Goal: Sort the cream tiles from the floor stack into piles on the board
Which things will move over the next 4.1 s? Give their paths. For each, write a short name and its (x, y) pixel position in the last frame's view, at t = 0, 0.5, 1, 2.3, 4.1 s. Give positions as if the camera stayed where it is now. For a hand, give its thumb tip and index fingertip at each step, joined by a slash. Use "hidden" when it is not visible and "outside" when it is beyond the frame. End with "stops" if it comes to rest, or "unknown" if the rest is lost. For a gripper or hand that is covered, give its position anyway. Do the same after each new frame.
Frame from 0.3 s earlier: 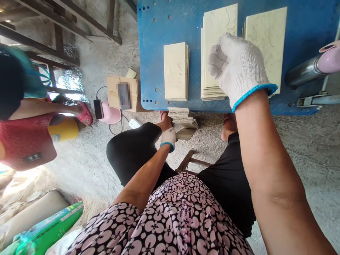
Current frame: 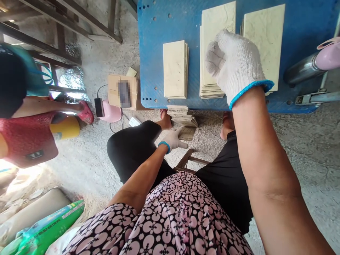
cream rectangular tile: (187, 133) (181, 132) (171, 130) (149, 61) (162, 68)
right hand: (219, 32)/(225, 39) (225, 28)/(228, 36) (231, 13)/(232, 35) (165, 56)/(175, 68) (166, 70)/(184, 52)

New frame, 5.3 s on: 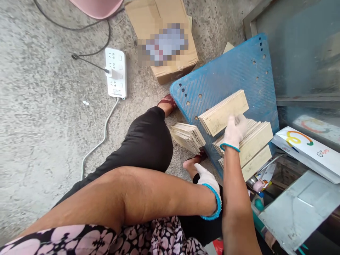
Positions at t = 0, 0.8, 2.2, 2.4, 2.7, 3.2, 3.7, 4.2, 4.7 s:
cream rectangular tile: hidden hidden (176, 143) (183, 147) (189, 148) (226, 130) (234, 116) (232, 115) (230, 112)

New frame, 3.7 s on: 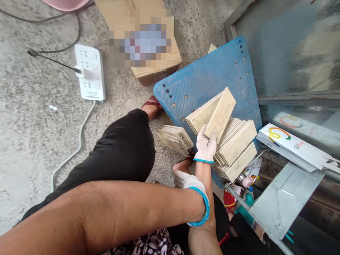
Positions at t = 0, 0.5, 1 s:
right hand: (214, 130)/(216, 125) (208, 127)/(210, 122) (203, 126)/(201, 120)

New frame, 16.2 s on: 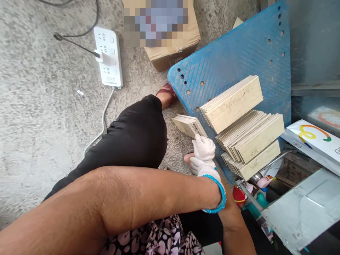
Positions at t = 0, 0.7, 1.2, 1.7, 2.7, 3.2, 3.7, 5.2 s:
cream rectangular tile: (184, 128) (180, 133) (182, 136) (184, 139) (235, 108) (237, 106) stops
right hand: (194, 140)/(193, 137) (184, 146)/(185, 139) unknown

